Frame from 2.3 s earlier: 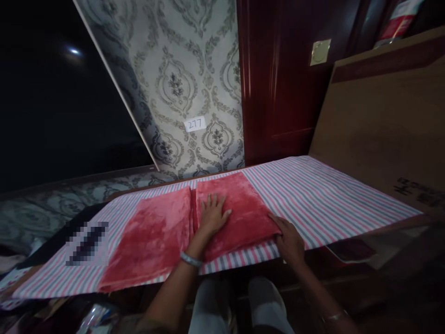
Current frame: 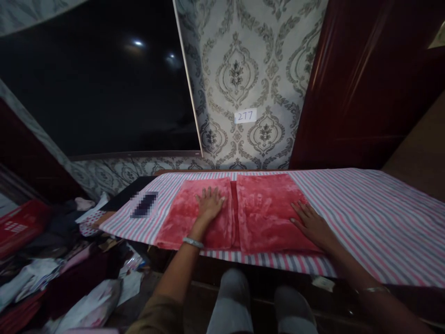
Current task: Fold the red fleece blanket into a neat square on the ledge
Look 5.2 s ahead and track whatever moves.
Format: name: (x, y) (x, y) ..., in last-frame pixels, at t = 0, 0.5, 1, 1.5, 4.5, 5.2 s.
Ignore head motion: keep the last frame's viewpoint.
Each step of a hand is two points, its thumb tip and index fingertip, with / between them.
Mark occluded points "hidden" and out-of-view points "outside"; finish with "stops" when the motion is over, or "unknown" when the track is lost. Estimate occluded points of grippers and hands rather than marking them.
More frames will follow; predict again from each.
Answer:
left hand: (223, 199)/(217, 191) (187, 190)/(182, 191) (187, 192)/(182, 197) (178, 208)/(177, 209) (198, 248)/(203, 250) (225, 242)/(229, 232)
right hand: (291, 219)/(290, 204) (292, 221)/(290, 205) (293, 222)/(291, 206) (251, 201)/(245, 194) (223, 184)/(228, 175) (224, 189)/(225, 178)

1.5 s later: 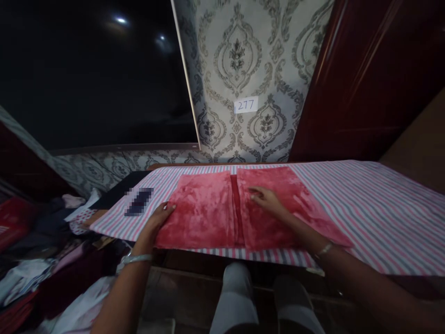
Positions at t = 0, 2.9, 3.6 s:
left hand: (176, 204)/(175, 205) (199, 247)/(204, 248) (226, 238)/(231, 228)
right hand: (253, 195)/(247, 188) (222, 178)/(227, 169) (223, 183)/(224, 171)

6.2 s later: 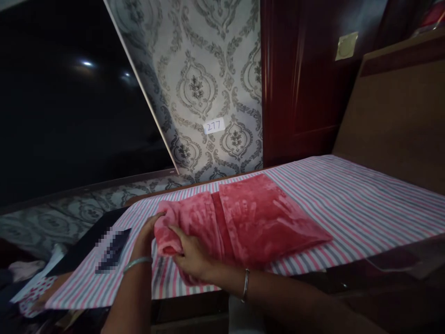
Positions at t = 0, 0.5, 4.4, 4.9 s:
red fleece blanket: (224, 225) (256, 213) hidden (274, 225)
right hand: (176, 259)/(169, 226) (251, 214)/(250, 203) unknown

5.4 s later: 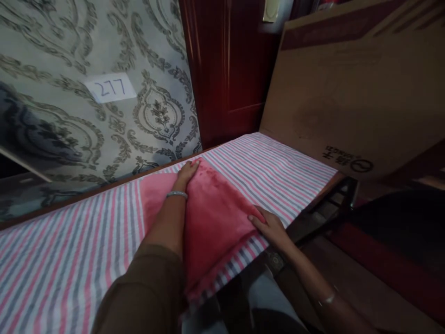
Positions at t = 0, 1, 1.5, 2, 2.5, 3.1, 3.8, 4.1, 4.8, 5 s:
red fleece blanket: (200, 215) (206, 226) (204, 227) (203, 225) stops
left hand: (197, 161)/(193, 163) (195, 271)/(196, 265) (181, 271)/(184, 269) (179, 292)/(181, 270) (174, 282)/(178, 276) (168, 283)/(173, 276) (183, 302)/(179, 283) (172, 296)/(175, 279) (177, 296)/(178, 281) (173, 299)/(177, 285)
right hand: (248, 215)/(245, 206) (259, 241)/(247, 228) (232, 252)/(217, 245) (214, 248)/(205, 245) (214, 246)/(206, 245) (202, 266)/(187, 263) (192, 280)/(184, 279) (214, 256)/(203, 254) (251, 236)/(242, 235) (252, 236)/(243, 235)

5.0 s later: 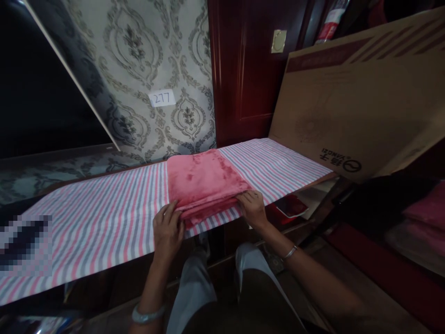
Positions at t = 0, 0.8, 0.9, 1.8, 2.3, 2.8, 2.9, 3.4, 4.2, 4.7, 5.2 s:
left hand: (181, 219)/(185, 212) (184, 221)/(186, 215) (184, 221)/(187, 215) (183, 213)/(185, 210) (182, 215)/(185, 210) (187, 215)/(188, 207) (189, 215)/(191, 205) (196, 211)/(199, 203) (194, 214)/(197, 209) (194, 219)/(196, 211) (198, 221)/(199, 204)
right hand: (239, 199)/(233, 199) (242, 199)/(236, 199) (242, 199)/(237, 199) (195, 219)/(194, 220) (189, 223)/(185, 224) (243, 203)/(237, 197) (248, 199)/(242, 193) (249, 193)/(242, 186) (250, 197)/(245, 193) (246, 197)/(241, 192) (245, 180)/(242, 186)

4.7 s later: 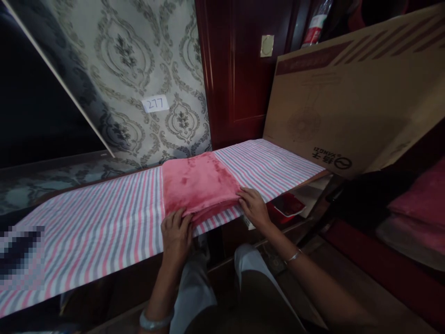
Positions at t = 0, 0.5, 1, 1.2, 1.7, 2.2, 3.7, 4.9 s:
red fleece blanket: (199, 186) (201, 184) (199, 186) (198, 187) (199, 186) (200, 188) (246, 208) (193, 191)
left hand: (190, 222)/(192, 214) (194, 223)/(194, 207) (232, 207)/(231, 188) (238, 194)/(236, 188) (238, 194)/(238, 188) (183, 182)/(176, 174) (219, 150)/(217, 147) (148, 224)/(149, 215)
right hand: (241, 198)/(236, 193) (240, 181)/(237, 187) (241, 189)/(237, 183) (241, 191)/(237, 183) (241, 187)/(238, 186) (229, 183)/(230, 179) (300, 213)/(290, 186) (245, 208)/(234, 196)

